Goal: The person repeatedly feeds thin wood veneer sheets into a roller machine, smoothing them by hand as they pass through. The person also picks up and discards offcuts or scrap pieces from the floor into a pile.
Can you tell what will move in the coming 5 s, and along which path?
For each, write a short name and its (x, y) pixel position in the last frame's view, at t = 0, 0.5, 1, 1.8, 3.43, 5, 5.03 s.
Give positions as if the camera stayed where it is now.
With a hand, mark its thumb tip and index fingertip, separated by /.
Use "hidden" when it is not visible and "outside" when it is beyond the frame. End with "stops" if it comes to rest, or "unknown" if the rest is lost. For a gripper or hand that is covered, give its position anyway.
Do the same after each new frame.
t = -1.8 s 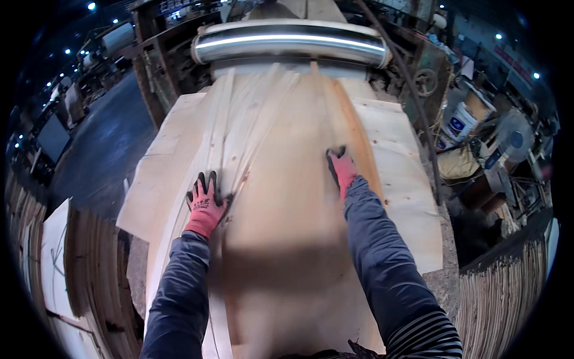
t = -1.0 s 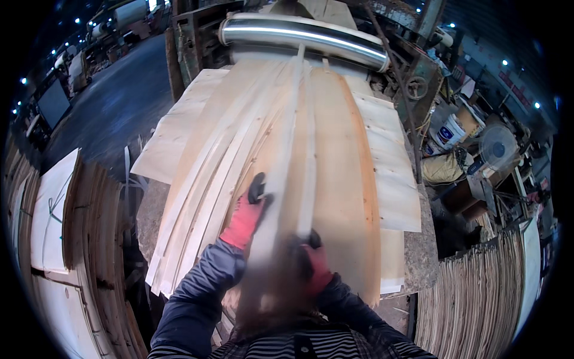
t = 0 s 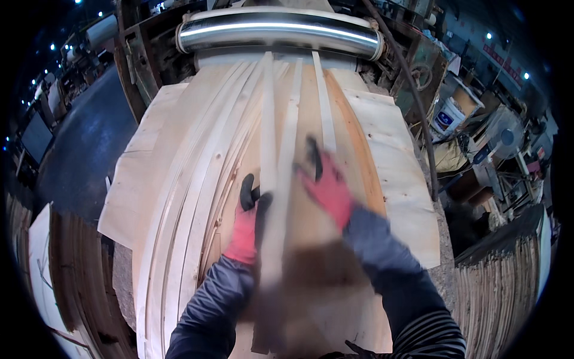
narrow pale veneer strip: (325, 108) (320, 62) hidden hidden hidden hidden hidden
narrow pale veneer strip: (287, 166) (292, 149) (296, 145) (280, 48) hidden hidden hidden
narrow pale veneer strip: (268, 171) (269, 159) (262, 173) (310, 194) hidden hidden hidden
narrow pale veneer strip: hidden hidden hidden hidden (286, 309) (269, 60) (269, 60)
narrow pale veneer strip: hidden hidden hidden hidden hidden (220, 303) (222, 314)
left hand: (269, 197)/(254, 177) (269, 204)/(254, 185) (257, 213)/(239, 188) (304, 225)/(293, 196) (251, 340)/(252, 319) (238, 327)/(229, 306) (241, 328)/(233, 307)
right hand: (309, 169)/(324, 144) (302, 191)/(306, 172) (298, 156)/(304, 132) (295, 348)/(292, 324) (302, 311)/(295, 296) (274, 351)/(278, 321) (271, 355)/(275, 326)

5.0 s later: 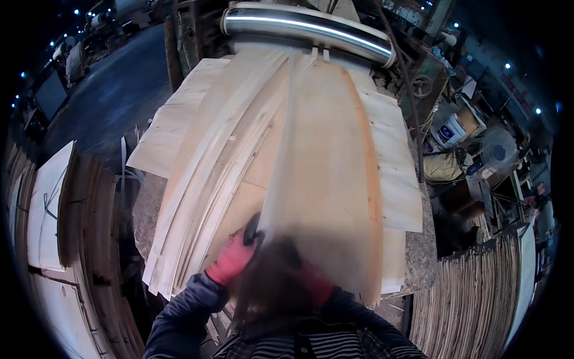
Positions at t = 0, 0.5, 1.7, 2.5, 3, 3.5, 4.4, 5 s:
narrow pale veneer strip: (279, 171) (301, 143) (317, 65) hidden hidden hidden hidden hidden
narrow pale veneer strip: (285, 171) (350, 153) (322, 55) hidden hidden hidden hidden hidden
narrow pale veneer strip: hidden hidden (259, 173) (299, 127) (318, 102) (319, 76) hidden hidden
narrow pale veneer strip: hidden hidden hidden (342, 132) (334, 115) (329, 84) hidden hidden
narrow pale veneer strip: hidden hidden hidden hidden hidden hidden (262, 170) (302, 140)
narrow pale veneer strip: hidden hidden hidden hidden hidden hidden (283, 159) (320, 138)
left hand: (259, 242)/(256, 221) (282, 181)/(280, 168) (254, 246)/(250, 220) (284, 214)/(275, 188) (305, 179)/(306, 152) (287, 163)/(285, 133) (281, 267)/(274, 238) (294, 218)/(295, 195)
right hand: (282, 267)/(287, 242) (319, 250)/(318, 228) (290, 240)/(300, 212) (311, 196)/(319, 171) (321, 180)/(326, 159) (309, 146)/(316, 123) (276, 225)/(277, 200) (315, 176)/(322, 159)

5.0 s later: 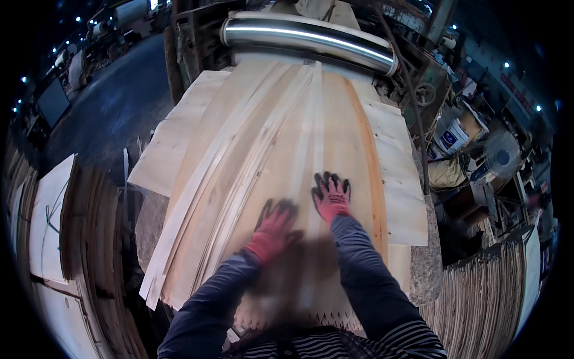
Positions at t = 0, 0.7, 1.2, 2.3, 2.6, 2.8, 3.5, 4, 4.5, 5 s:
narrow pale veneer strip: (300, 162) (315, 124) (314, 92) hidden hidden hidden hidden hidden hidden hidden
narrow pale veneer strip: (318, 157) (337, 128) (342, 95) hidden hidden hidden hidden hidden hidden hidden
wide pale veneer strip: hidden hidden hidden (260, 182) (266, 191) (252, 198) (258, 185) stops
wide pale veneer strip: hidden hidden hidden (265, 179) (274, 194) (304, 206) (326, 200) (333, 182) (310, 193) (327, 140)
knotty veneer strip: hidden hidden hidden (274, 175) (281, 184) (314, 195) (333, 194) (347, 182) (345, 189) (351, 148)
left hand: (294, 238)/(295, 215) (300, 220)/(299, 194) (235, 218)/(221, 180) (180, 233)/(170, 215) (254, 255)/(237, 225) (237, 249)/(241, 235) (302, 277)/(299, 251) (320, 275)/(311, 245) (290, 287)/(279, 260) (313, 249)/(308, 221)
right hand: (315, 195)/(320, 176) (321, 214)/(326, 190) (276, 199)/(282, 169) (277, 183)/(280, 182) (279, 176)/(290, 163) (318, 183)/(324, 167) (337, 222)/(341, 202) (315, 238)/(323, 214) (309, 264)/(320, 241) (322, 237)/(331, 215)

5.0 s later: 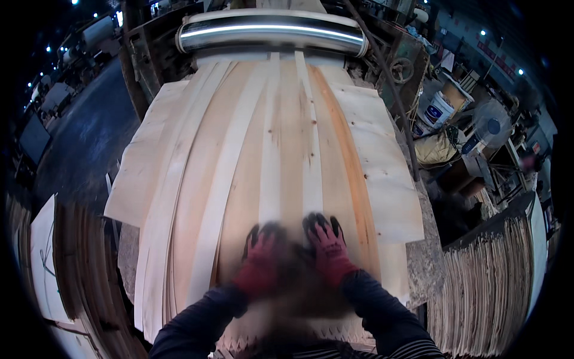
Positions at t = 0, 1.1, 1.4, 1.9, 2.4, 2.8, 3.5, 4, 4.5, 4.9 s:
wide pale veneer strip: (226, 171) (210, 238) (207, 225) (221, 169) (220, 99) (190, 86) hidden hidden hidden hidden
wide pale veneer strip: (271, 153) (257, 70) hidden hidden hidden hidden hidden hidden hidden hidden
knotty veneer strip: (311, 153) (282, 69) hidden hidden hidden hidden hidden hidden hidden hidden
wide pale veneer strip: hidden (289, 244) (293, 240) (285, 167) (274, 87) (239, 85) hidden hidden hidden hidden
pale veneer strip: hidden hidden hidden hidden hidden (190, 205) (220, 242) (266, 154) (256, 97) (256, 97)
pale veneer strip: hidden hidden hidden hidden hidden hidden (161, 282) (177, 194) (182, 164) (245, 170)
pale veneer strip: hidden hidden hidden hidden hidden hidden hidden hidden (193, 176) (199, 197)
left hand: (292, 266)/(282, 236) (229, 321)/(212, 297) (231, 294)/(214, 272) (240, 284)/(223, 258) (219, 169)/(207, 144) (238, 273)/(223, 248) (235, 322)/(211, 298) (226, 276)/(213, 250) (208, 280)/(197, 255) (213, 274)/(198, 251)
right hand: (301, 251)/(308, 224) (270, 258)/(279, 228) (266, 282)/(277, 251) (273, 272)/(287, 243) (255, 139)/(269, 114) (242, 279)/(243, 244) (253, 305)/(261, 282) (272, 222)/(287, 200) (209, 191)/(212, 163) (266, 237)/(273, 209)

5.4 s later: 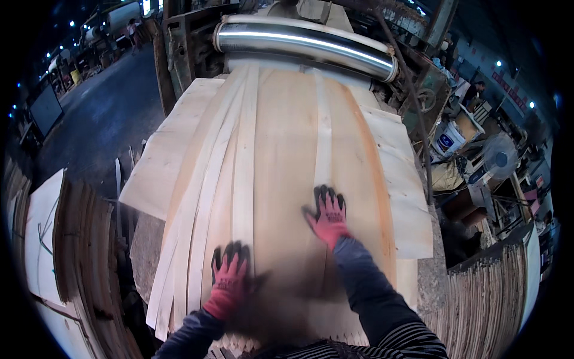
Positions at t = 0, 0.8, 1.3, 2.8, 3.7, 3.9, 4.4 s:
pale veneer strip: (323, 144) (307, 84) hidden hidden hidden hidden hidden
pale veneer strip: (244, 175) (272, 205) (324, 210) (330, 152) (310, 82) hidden hidden
pale veneer strip: hidden (205, 219) (205, 219) (278, 158) (261, 75) hidden hidden
pale veneer strip: hidden hidden hidden hidden (285, 205) (301, 217) (316, 185)
pale veneer strip: hidden hidden hidden hidden (233, 216) (234, 214) (251, 193)
left hand: (255, 285)/(245, 257) (255, 316)/(245, 291) (298, 320)/(291, 295) (283, 252)/(276, 224) (263, 305)/(250, 277) (265, 313)/(254, 287) (259, 290)/(250, 263)
right hand: (306, 212)/(322, 193) (277, 245)/(282, 216) (325, 246)/(340, 227) (302, 228)/(317, 206) (264, 257)/(266, 230) (282, 263)/(280, 238) (274, 245)/(286, 218)

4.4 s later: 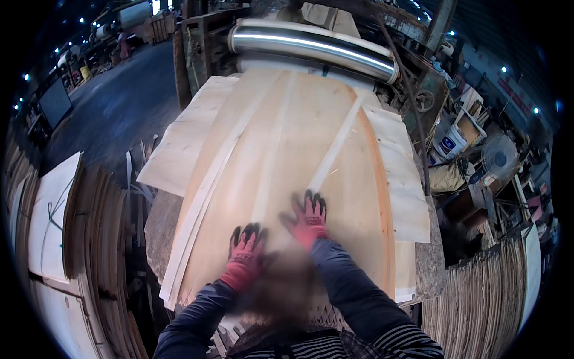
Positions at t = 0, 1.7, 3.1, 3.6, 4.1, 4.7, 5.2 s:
pale veneer strip: hidden (262, 164) (272, 191) (291, 197) (298, 187) (293, 201) (298, 195)
pale veneer strip: hidden (239, 165) (224, 194) (220, 197) (245, 196) (247, 193) (254, 192)
left hand: (269, 260)/(263, 234) (233, 284)/(206, 250) (219, 288)/(227, 280) (213, 279)/(214, 265) (242, 275)/(234, 252) (262, 286)/(247, 257) (265, 287)/(251, 258)
right hand: (286, 218)/(297, 195) (233, 283)/(230, 253) (254, 257)/(247, 257) (284, 247)/(279, 245) (291, 230)/(304, 228) (299, 243)/(289, 239) (301, 236)/(310, 229)

